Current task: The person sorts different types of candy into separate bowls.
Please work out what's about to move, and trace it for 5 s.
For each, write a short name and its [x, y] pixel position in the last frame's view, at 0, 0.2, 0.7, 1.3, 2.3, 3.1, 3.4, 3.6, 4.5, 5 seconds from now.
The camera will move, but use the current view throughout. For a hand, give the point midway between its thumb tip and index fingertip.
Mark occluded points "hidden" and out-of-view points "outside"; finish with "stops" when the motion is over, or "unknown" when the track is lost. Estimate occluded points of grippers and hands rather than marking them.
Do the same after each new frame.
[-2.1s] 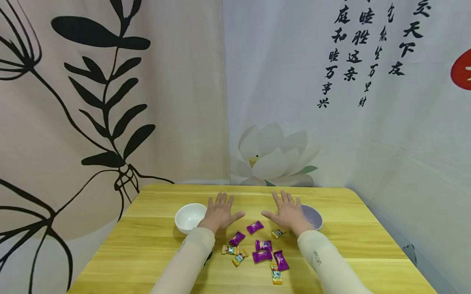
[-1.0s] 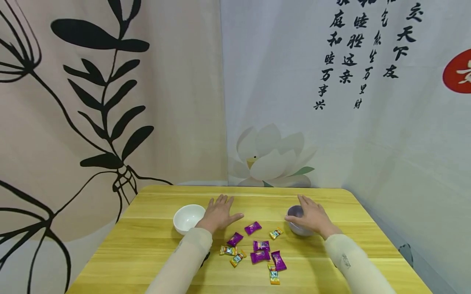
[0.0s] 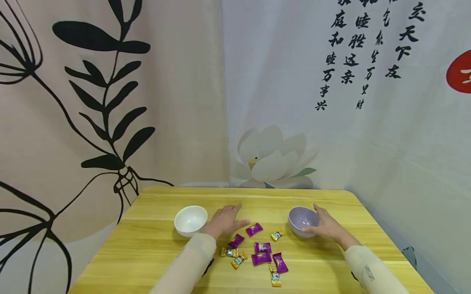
purple wrapped candy: [254, 229] [254, 229] [254, 229] [254, 229] [254, 227] [260, 215] [273, 212] [280, 212] [302, 226] [302, 226]
left hand: [241, 212] [242, 215] [245, 222] [249, 226] [245, 232] [255, 216] [267, 214] [274, 214] [282, 213] [269, 215]

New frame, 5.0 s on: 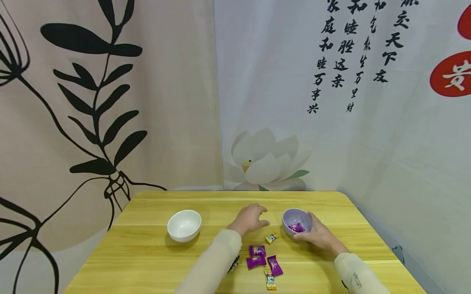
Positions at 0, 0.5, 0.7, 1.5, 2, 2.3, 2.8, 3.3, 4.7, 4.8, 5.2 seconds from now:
purple wrapped candy: [257, 250] [257, 250] [257, 250] [257, 250] [257, 251] [257, 250] [256, 248] [255, 245] [264, 217] [268, 216] [283, 217]
left hand: [264, 217] [253, 223] [250, 227] [253, 247] [252, 249] [252, 250] [250, 248] [248, 244] [259, 217] [262, 216] [276, 217]

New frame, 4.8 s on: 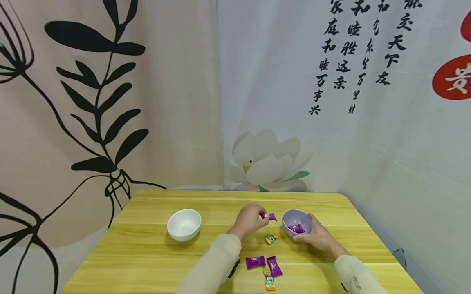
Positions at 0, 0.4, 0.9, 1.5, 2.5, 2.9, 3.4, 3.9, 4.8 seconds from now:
purple wrapped candy: [269, 216] [283, 218] [289, 221] [297, 226] stops
left hand: [262, 217] [277, 218] [286, 220] [268, 215] [237, 223] [227, 231] [226, 244] stops

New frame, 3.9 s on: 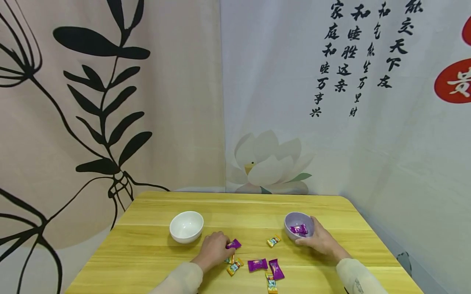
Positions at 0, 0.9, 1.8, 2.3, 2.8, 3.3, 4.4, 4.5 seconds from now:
purple wrapped candy: [233, 245] [233, 244] [240, 234] [247, 227] [260, 219] [275, 215] [299, 228] [299, 228]
left hand: [228, 247] [226, 246] [233, 236] [241, 229] [255, 221] [268, 218] [287, 222] [284, 221]

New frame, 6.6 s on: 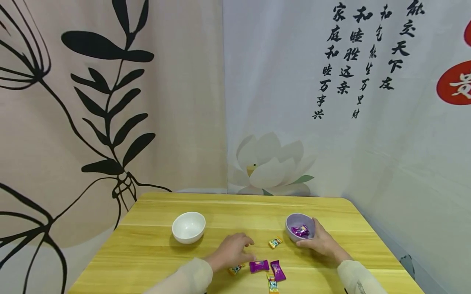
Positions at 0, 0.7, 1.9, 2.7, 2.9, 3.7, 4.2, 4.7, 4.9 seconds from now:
purple wrapped candy: [259, 266] [259, 266] [260, 266] [256, 260] [256, 257] [259, 239] [268, 229] [281, 219] [287, 219]
left hand: [251, 251] [253, 263] [252, 268] [250, 262] [250, 260] [252, 240] [261, 230] [273, 222] [280, 222]

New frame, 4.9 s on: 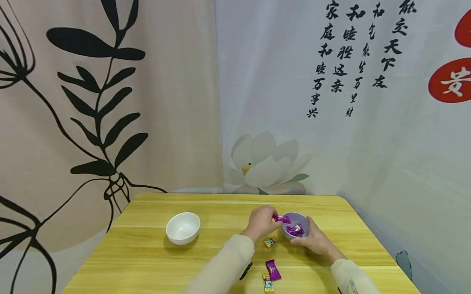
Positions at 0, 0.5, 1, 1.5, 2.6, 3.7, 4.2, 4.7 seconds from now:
purple wrapped candy: [273, 270] [273, 270] [273, 270] [273, 270] [273, 270] [269, 260] [268, 245] [271, 226]
left hand: [275, 221] [284, 220] [275, 221] [269, 229] [267, 262] [262, 260] [261, 247] [264, 229]

